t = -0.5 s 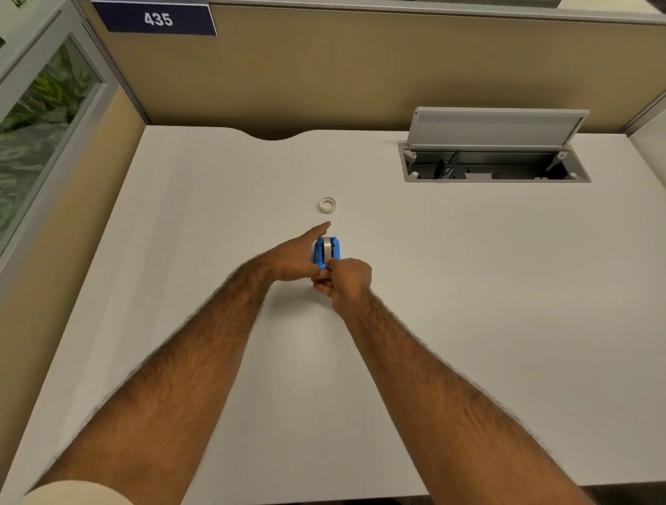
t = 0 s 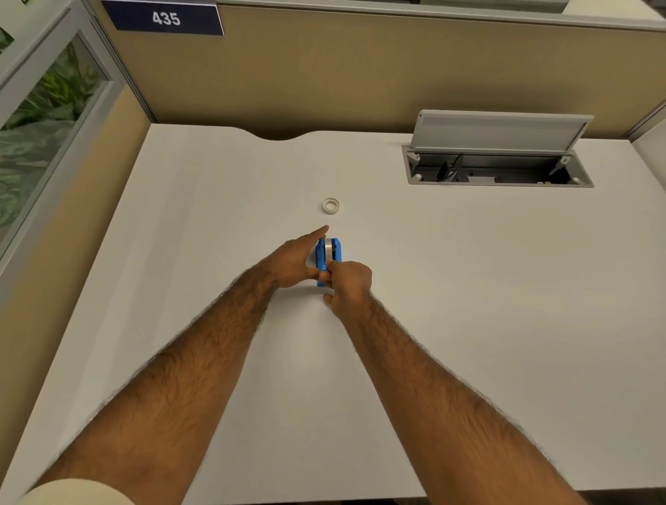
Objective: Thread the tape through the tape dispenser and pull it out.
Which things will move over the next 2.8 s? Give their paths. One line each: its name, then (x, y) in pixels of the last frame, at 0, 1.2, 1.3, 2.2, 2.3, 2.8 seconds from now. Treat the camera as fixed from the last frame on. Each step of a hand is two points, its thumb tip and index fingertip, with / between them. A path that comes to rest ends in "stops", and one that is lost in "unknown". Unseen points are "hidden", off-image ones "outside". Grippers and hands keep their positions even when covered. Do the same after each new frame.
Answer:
right hand: (328, 267)/(329, 268) (336, 276)/(328, 280) (335, 276)/(327, 280) (337, 276)/(332, 283) stops

